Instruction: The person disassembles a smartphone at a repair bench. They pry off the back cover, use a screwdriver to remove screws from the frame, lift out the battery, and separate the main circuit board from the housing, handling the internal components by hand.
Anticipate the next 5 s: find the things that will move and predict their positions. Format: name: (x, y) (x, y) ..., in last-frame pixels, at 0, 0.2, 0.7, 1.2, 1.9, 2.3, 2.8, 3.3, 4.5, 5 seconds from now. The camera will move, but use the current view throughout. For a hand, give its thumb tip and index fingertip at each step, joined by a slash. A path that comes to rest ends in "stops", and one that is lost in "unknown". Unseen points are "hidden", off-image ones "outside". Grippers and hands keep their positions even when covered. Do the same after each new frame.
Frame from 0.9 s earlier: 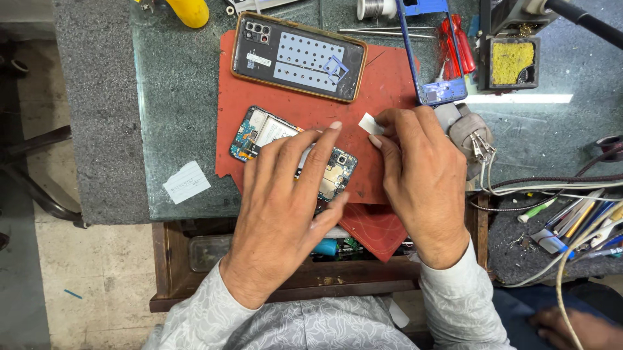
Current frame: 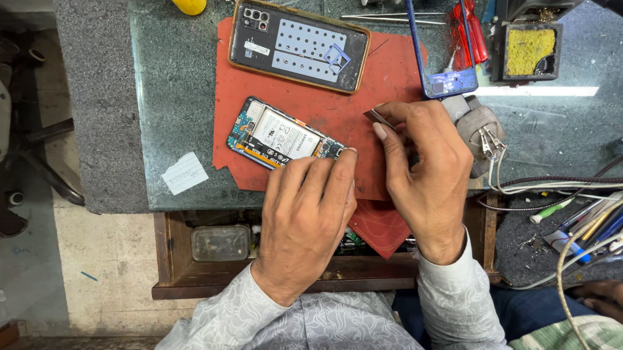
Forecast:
blue phone main circuit board: (332, 151) (331, 150) (343, 162) (301, 144) (303, 138) stops
small thin metal pry blade: (379, 119) (379, 118) (378, 126) (341, 133) (323, 135) (323, 124) (321, 129) stops
left hand: (349, 187)/(351, 150) (348, 190)/(351, 147) (339, 183)/(332, 130) (298, 169)/(265, 108) (302, 158)/(265, 95) (300, 151)/(250, 78) (301, 148)/(248, 69) stops
right hand: (383, 126)/(385, 109) (383, 126)/(383, 112) (376, 135)/(380, 129) (341, 143)/(339, 134) (332, 143)/(328, 129) (332, 133)/(329, 116) (330, 136)/(332, 116) (329, 135)/(333, 119) (327, 137)/(329, 122) (333, 134)/(335, 120)

